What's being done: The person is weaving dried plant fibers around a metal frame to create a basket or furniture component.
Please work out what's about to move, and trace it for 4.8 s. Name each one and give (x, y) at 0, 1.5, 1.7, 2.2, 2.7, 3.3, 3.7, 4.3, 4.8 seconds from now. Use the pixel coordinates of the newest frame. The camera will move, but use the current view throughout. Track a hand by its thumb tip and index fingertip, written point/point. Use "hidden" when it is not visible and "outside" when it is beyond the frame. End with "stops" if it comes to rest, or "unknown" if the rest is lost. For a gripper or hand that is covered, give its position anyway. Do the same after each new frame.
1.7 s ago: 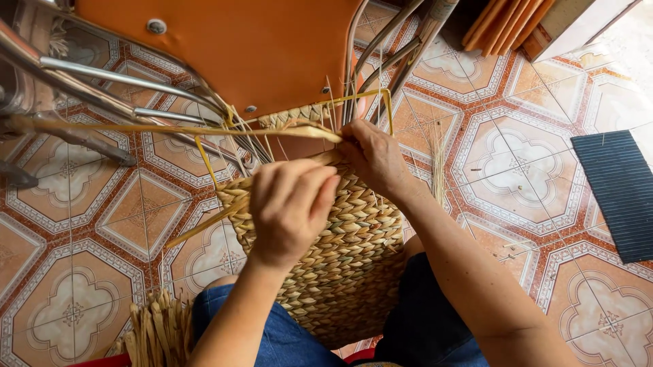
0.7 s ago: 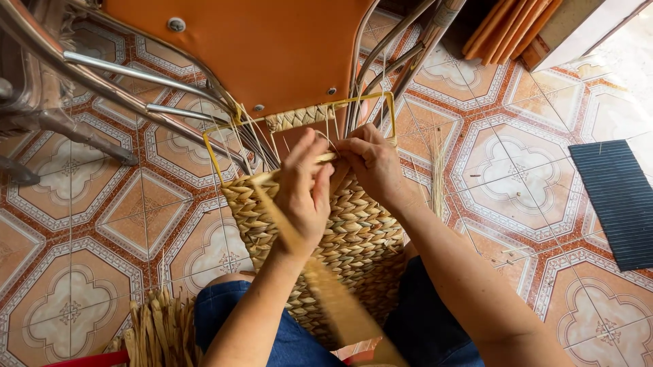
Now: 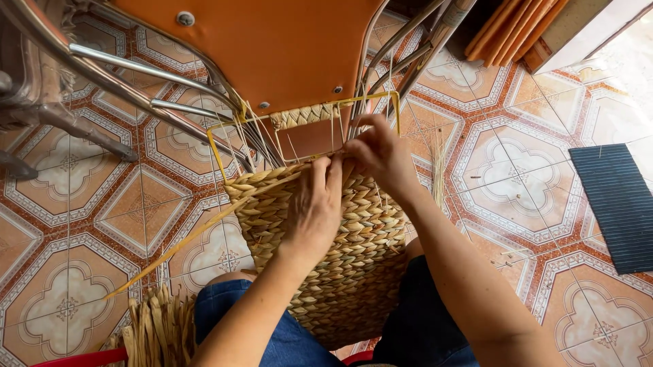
long dried fiber strand: (209, 223) (301, 215) (233, 256) (204, 246) (214, 191) (146, 125) (304, 267) (342, 256) (318, 241)
short dried fiber strand: (276, 180) (250, 184) (245, 181) (230, 199) (341, 240) (324, 235) (320, 226) (298, 271) (324, 185)
left hand: (330, 187)/(332, 158) (302, 177)/(294, 169) (318, 183)/(312, 174) (333, 186)/(316, 177) (340, 198)/(326, 205) (314, 168)/(302, 144) (329, 170)/(321, 163) (331, 169)/(326, 162) (329, 168)/(318, 158)
right hand: (351, 147)/(355, 133) (339, 149)/(345, 148) (343, 148)/(344, 140) (322, 160)/(325, 152) (330, 153)/(333, 150) (335, 174)/(335, 159) (340, 167)/(338, 159) (355, 148)/(342, 151) (343, 150)/(333, 158)

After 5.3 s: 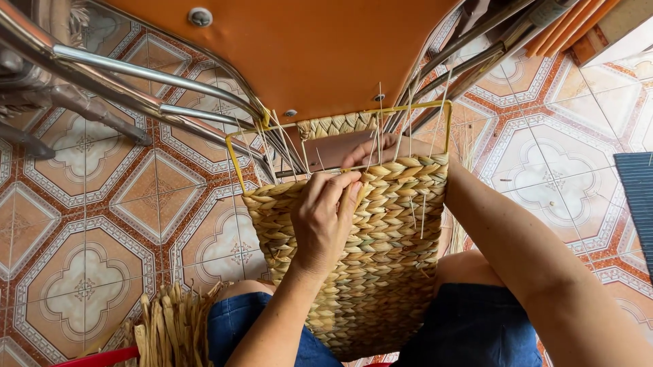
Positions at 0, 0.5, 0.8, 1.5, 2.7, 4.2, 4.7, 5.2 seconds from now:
woven basket on yellow metal frame: (353, 236) (355, 236) (356, 235) (356, 237) (358, 235) (342, 253) stops
long dried fiber strand: (344, 222) (347, 187) (349, 171) (351, 170) (254, 267) (230, 209) (195, 211) (221, 193)
short dried fiber strand: (349, 215) (347, 221) (344, 244) (344, 244) (344, 244) (336, 251) (260, 151) (276, 161)
left hand: (359, 186)/(352, 177) (355, 185)/(348, 177) (328, 184)/(330, 182) (330, 194)/(337, 185) (125, 307)/(126, 355) (347, 225)/(341, 195) (282, 213)/(273, 214) (336, 193)/(328, 193)
right hand: (364, 164)/(348, 165) (365, 159)/(350, 161) (365, 156)/(358, 160) (370, 151)/(362, 154) (372, 160)/(362, 161) (393, 145)/(384, 148) (331, 176)/(337, 169) (331, 166)/(334, 162)

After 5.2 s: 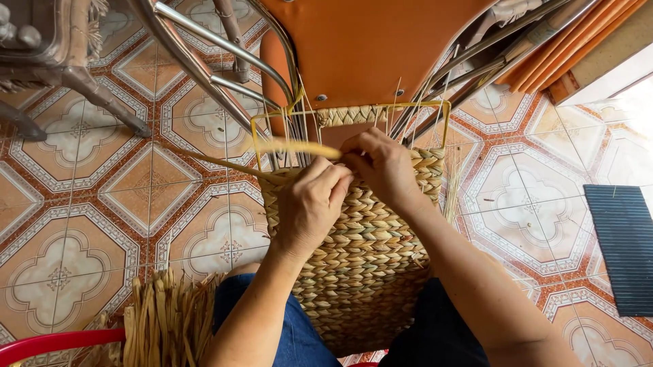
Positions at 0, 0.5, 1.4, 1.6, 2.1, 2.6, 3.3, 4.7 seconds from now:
long dried fiber strand: (245, 169) (227, 215) (256, 169) (218, 167) (306, 188) (224, 190) (213, 215) hidden
short dried fiber strand: (296, 147) (311, 176) (302, 175) (288, 179) (250, 192) (295, 169) (304, 174) (289, 148)
left hand: (350, 177)/(343, 176) (305, 183)/(290, 180) (293, 170)/(279, 167) (311, 170)/(304, 165) (305, 173)/(309, 167) (296, 175)/(283, 162) (298, 184)/(295, 172) (314, 184)/(310, 183)
right hand: (346, 154)/(348, 151) (338, 163)/(345, 162) (325, 167)/(327, 161) (327, 163)/(330, 156) (325, 159)/(330, 154) (323, 162)/(327, 159) (317, 179)/(313, 161) (318, 160)/(320, 157)

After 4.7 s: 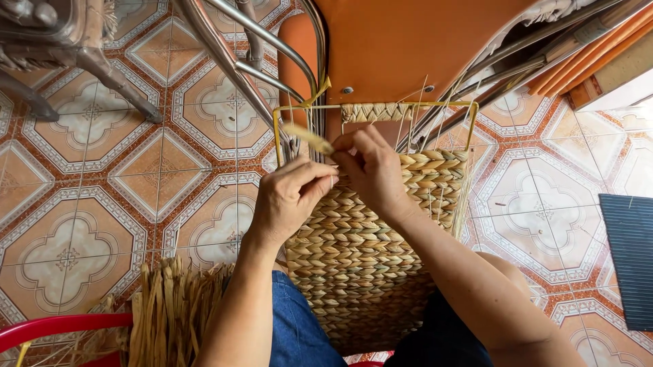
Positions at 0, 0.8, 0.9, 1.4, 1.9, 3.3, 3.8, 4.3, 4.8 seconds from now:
long dried fiber strand: hidden (215, 229) (220, 211) (249, 66) (272, 75) (206, 197) (296, 124) (284, 173) hidden
short dried fiber strand: (308, 139) (269, 171) (271, 168) (265, 150) (279, 174) (282, 138) (287, 148) (292, 157) hidden
left hand: (335, 177)/(330, 176) (306, 185)/(299, 183) (298, 178)/(290, 176) (303, 153)/(301, 132) (314, 178)/(315, 167) (277, 161)/(273, 147) (291, 160)/(290, 156) (274, 153)/(272, 152) (270, 165)/(272, 167)
right hand: (339, 153)/(341, 150) (343, 148)/(341, 145) (314, 172)/(313, 146) (324, 151)/(326, 141) (321, 148)/(319, 146) (304, 154)/(307, 149) (307, 149)/(310, 142) (313, 162)/(303, 143) (470, 189)/(458, 174)

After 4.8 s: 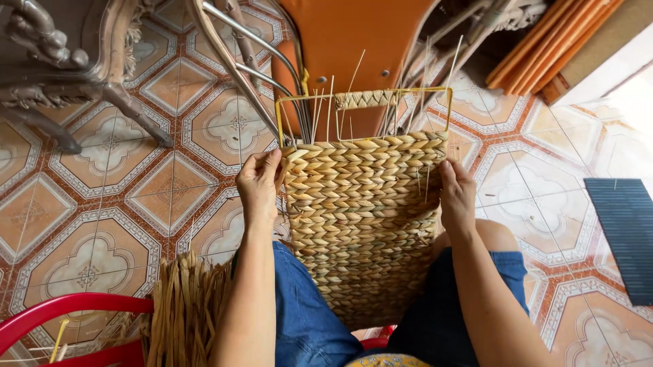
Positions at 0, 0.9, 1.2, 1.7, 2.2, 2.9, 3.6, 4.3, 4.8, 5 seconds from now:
woven basket on yellow metal frame: (364, 209) (383, 240) (384, 244) (385, 259) (380, 249) (380, 249) (377, 234) (379, 242) (380, 242) (376, 235)
left hand: (276, 152)/(278, 155) (266, 200)/(267, 201) (263, 200)/(266, 199) (264, 198)/(269, 197) (140, 265)/(142, 260) (234, 139)/(235, 124) (278, 116)/(283, 114) (297, 124)/(302, 124) (313, 124)/(302, 129) (274, 133)/(277, 112)
right hand: (446, 161)/(436, 153) (472, 190)/(460, 176) (469, 198)/(462, 178) (386, 231)/(385, 212) (344, 227)/(329, 208) (334, 105)/(346, 58) (337, 94)/(338, 90) (335, 113)/(338, 112) (358, 109)/(356, 118) (350, 140)/(345, 108)

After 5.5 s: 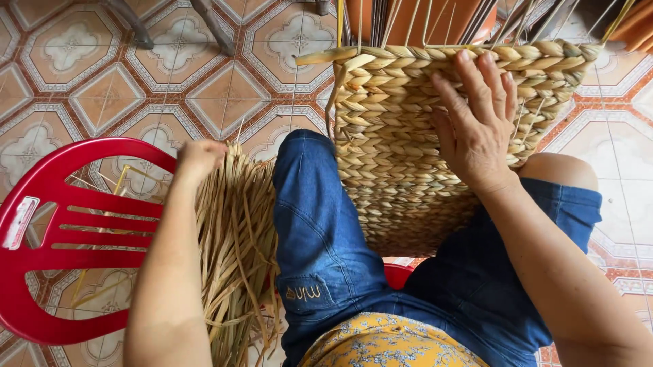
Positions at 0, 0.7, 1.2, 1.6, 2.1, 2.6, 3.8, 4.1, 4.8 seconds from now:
woven basket on yellow metal frame: (439, 120) (446, 124) (442, 130) (437, 132) (435, 135) (439, 138) (430, 138) stops
long curved dried fiber strand: hidden (229, 165) (216, 157) (192, 142) (203, 127) (207, 123) (244, 124) (312, 98) (302, 132)
left hand: (224, 150)/(225, 153) (233, 147)/(229, 150) outside (350, 74)/(345, 61) (358, 71)/(360, 56) (358, 77)/(355, 62) (325, 32)/(333, 30) (328, 25)/(346, 26) (226, 53)/(225, 33)
right hand: (439, 113)/(436, 79) (450, 119)/(440, 96) (444, 98)/(435, 77) (360, 62)/(360, 35) (379, 88)/(387, 80) (374, 47)/(377, 38) (349, 38)/(355, 30) (342, 44)/(351, 51) (315, 49)/(329, 56)

